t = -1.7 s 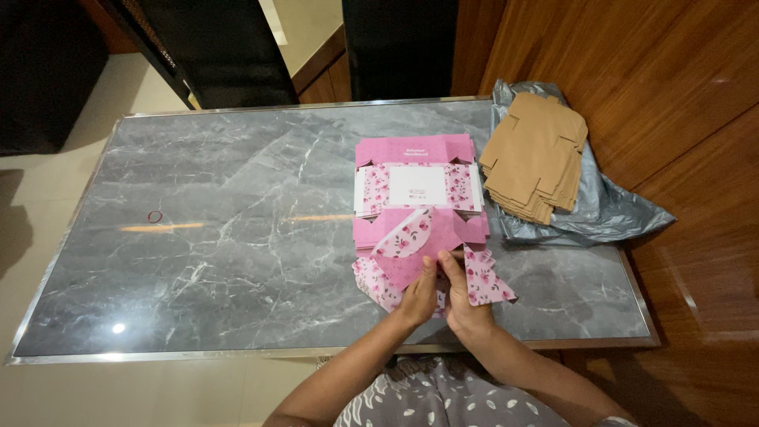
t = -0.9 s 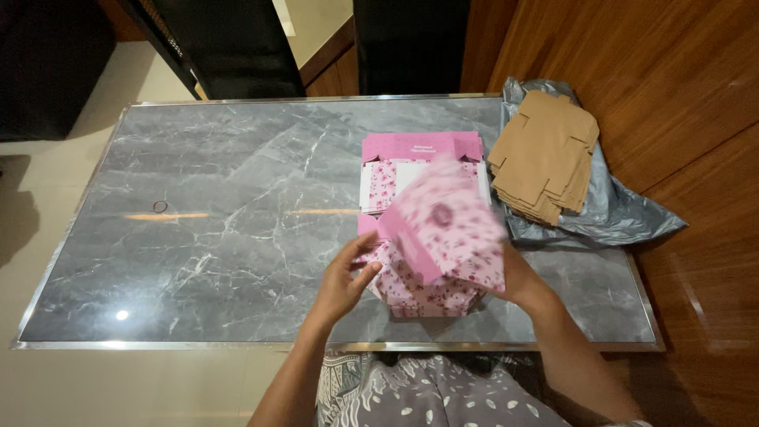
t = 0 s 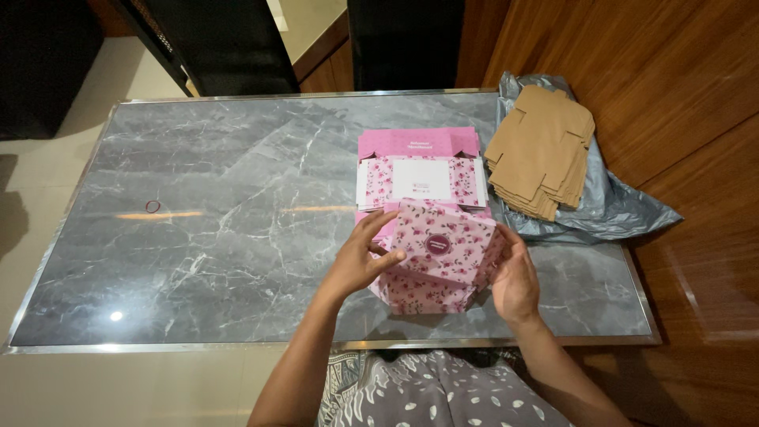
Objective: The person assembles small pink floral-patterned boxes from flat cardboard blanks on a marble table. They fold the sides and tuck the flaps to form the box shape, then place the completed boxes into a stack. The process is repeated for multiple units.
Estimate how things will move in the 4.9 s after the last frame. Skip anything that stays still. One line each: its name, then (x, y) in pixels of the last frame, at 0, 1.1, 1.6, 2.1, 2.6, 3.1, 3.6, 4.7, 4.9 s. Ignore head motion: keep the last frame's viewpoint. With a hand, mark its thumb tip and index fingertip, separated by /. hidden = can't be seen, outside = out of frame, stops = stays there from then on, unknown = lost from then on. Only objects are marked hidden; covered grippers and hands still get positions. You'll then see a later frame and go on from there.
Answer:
pink floral cardboard box: (439, 243) (429, 245) (428, 243) (428, 243) (429, 242) (429, 243) (442, 239) (417, 250) (418, 250)
left hand: (407, 256)/(394, 207) (399, 240)/(395, 219) (388, 233)/(392, 219) (390, 232)/(386, 213) (392, 232)/(389, 216) (391, 236)/(393, 236) (413, 268)/(390, 216) (395, 277)/(358, 215) (395, 280)/(360, 215)
right hand: (521, 255)/(499, 228) (469, 255)/(482, 221) (467, 253)/(480, 220) (466, 251)/(479, 220) (467, 250)/(480, 220) (469, 251)/(481, 221) (480, 257)/(499, 216) (443, 291)/(467, 269) (445, 299)/(469, 280)

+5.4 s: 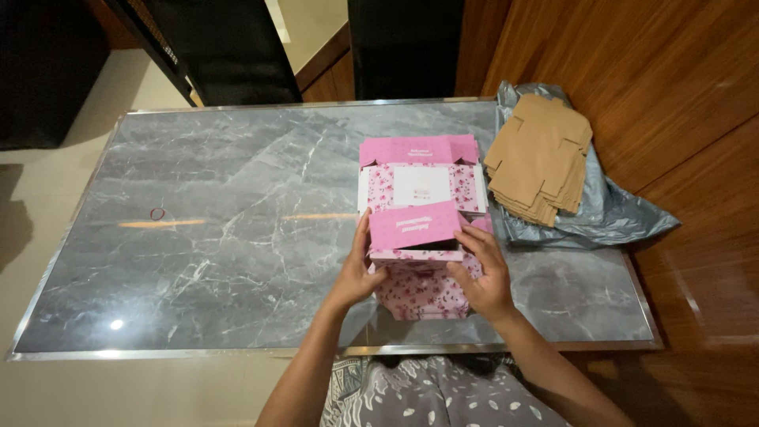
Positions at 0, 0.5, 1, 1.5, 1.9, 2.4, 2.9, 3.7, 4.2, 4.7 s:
pink floral cardboard box: (416, 238) (418, 239) (421, 240) (418, 247) (345, 228) (292, 200) (295, 195) stops
pink floral cardboard box blank: (421, 187) (421, 187) (421, 187) (421, 187) (421, 187) (421, 187) (421, 187) (469, 189) (434, 196) (419, 196)
left hand: (385, 271)/(365, 209) (389, 248)/(370, 208) (392, 248)/(372, 206) (390, 254)/(374, 214) (320, 231)/(291, 213) (278, 217)/(258, 206) (291, 213)/(255, 204) (356, 257)/(336, 229) (410, 273)/(412, 252) (417, 279)/(424, 268)
right hand: (449, 264)/(461, 234) (455, 255)/(463, 226) (456, 251)/(463, 218) (450, 256)/(451, 228) (446, 258)/(453, 225) (438, 271)/(437, 244) (427, 319)/(415, 283) (533, 221)/(522, 226) (471, 257)/(473, 243) (450, 289)/(442, 280)

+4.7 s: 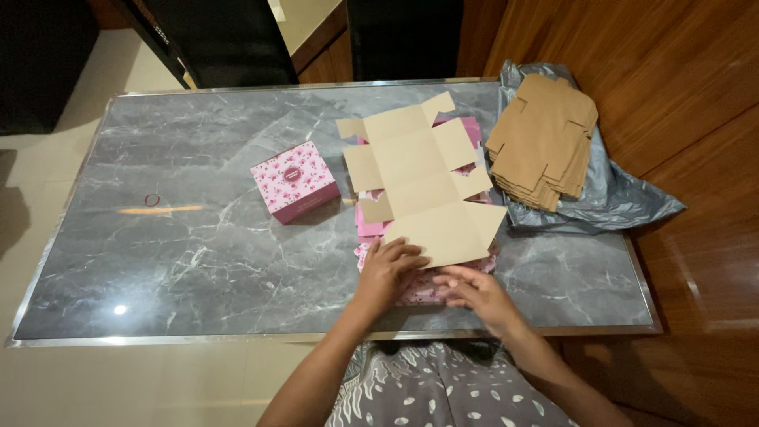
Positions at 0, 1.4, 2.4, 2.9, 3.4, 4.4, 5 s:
pink floral cardboard box blank: (420, 187) (417, 196) (445, 218) (440, 215) (426, 225) (423, 224) (405, 239)
left hand: (418, 272)/(426, 260) (395, 289)/(394, 265) (399, 227)/(389, 216) (398, 231)/(390, 219) (356, 264)/(352, 264) (442, 244)/(422, 201) (354, 246)/(325, 229)
right hand: (451, 281)/(443, 272) (448, 279)/(456, 277) (420, 310)/(418, 267) (438, 316)/(437, 270) (471, 306)/(504, 257) (461, 261)/(447, 256) (438, 294)/(428, 274)

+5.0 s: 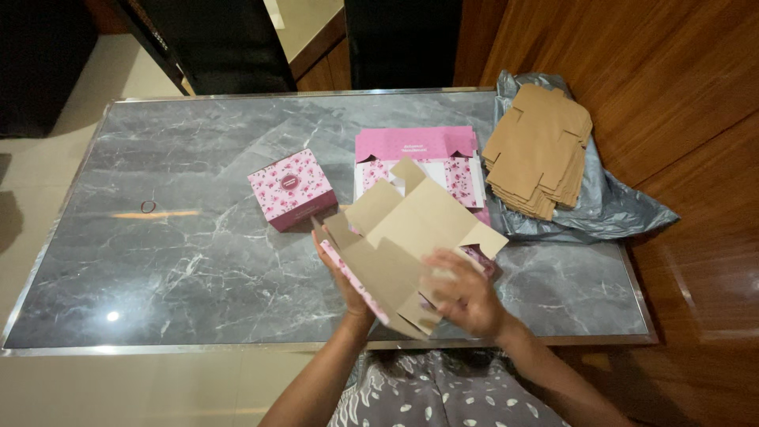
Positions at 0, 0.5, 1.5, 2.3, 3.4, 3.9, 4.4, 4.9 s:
pink floral cardboard box blank: (406, 246) (403, 248) (392, 260) (400, 253) (433, 262) (428, 266) (439, 263) (441, 257)
left hand: (354, 252)/(326, 235) (380, 261)/(362, 239) (350, 266)/(373, 250) (303, 254)/(315, 219) (335, 249)/(330, 227) (375, 264)/(382, 218) (434, 248)/(431, 219) (374, 194)/(380, 170)
right hand: (438, 299)/(428, 280) (457, 232)/(466, 196) (411, 288)/(413, 242) (497, 263)/(520, 232) (517, 228)/(518, 214) (427, 286)/(430, 246) (450, 255)/(459, 216) (493, 195)/(512, 178)

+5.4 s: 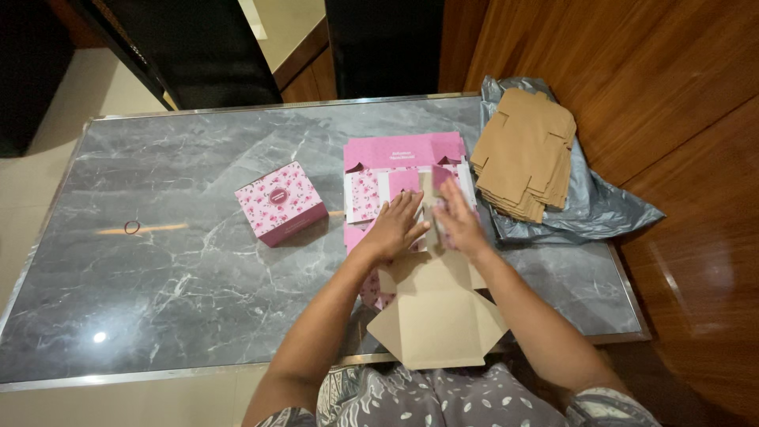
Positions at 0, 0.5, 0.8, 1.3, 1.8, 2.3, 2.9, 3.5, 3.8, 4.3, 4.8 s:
pink floral cardboard box blank: (432, 263) (432, 254) (421, 245) (419, 235) (424, 237) (428, 240) (428, 237) (420, 243) (425, 234) (423, 228) (440, 222)
left hand: (428, 225)/(420, 191) (338, 255)/(350, 233) (334, 282)/(334, 252) (440, 301)/(419, 246) (398, 272)/(393, 238) (338, 251)/(323, 217) (327, 249)/(327, 242) (327, 282)/(328, 275) (336, 283)/(337, 274) (377, 299)/(380, 291) (399, 278)/(402, 273)
right hand: (438, 209)/(450, 178) (528, 277)/(537, 255) (512, 266)/(529, 241) (439, 269)/(434, 240) (458, 292)/(479, 253) (523, 244)/(539, 209) (484, 298)/(472, 279) (493, 256)/(486, 241) (439, 299)/(434, 269) (448, 259)/(443, 254) (471, 241)/(470, 229)

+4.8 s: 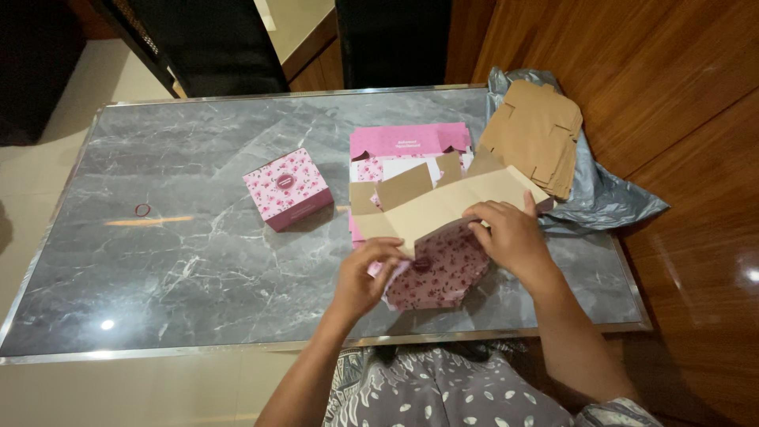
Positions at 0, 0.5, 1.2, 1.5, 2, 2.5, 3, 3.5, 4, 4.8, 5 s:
pink floral cardboard box blank: (441, 208) (448, 192) (409, 175) (401, 182) (398, 180) (422, 184) (426, 195) (438, 194) (432, 193) (437, 212) (430, 219)
left hand: (399, 263)/(402, 257) (419, 250)/(425, 238) (422, 235)/(416, 216) (418, 224)/(429, 229) (427, 229)/(431, 245) (415, 249)/(420, 239) (408, 254)/(410, 234) (408, 247)/(406, 243) (414, 252)/(413, 245) (384, 227)/(406, 202) (353, 216)/(391, 202)
right hand: (472, 227)/(471, 216) (443, 239)/(442, 235) (438, 276)/(446, 256) (445, 279)/(446, 269) (439, 275)/(449, 259) (455, 251)/(460, 231) (475, 227)/(475, 217) (456, 232)/(461, 225) (444, 238)/(445, 233) (428, 258)/(450, 220) (434, 262)/(459, 228)

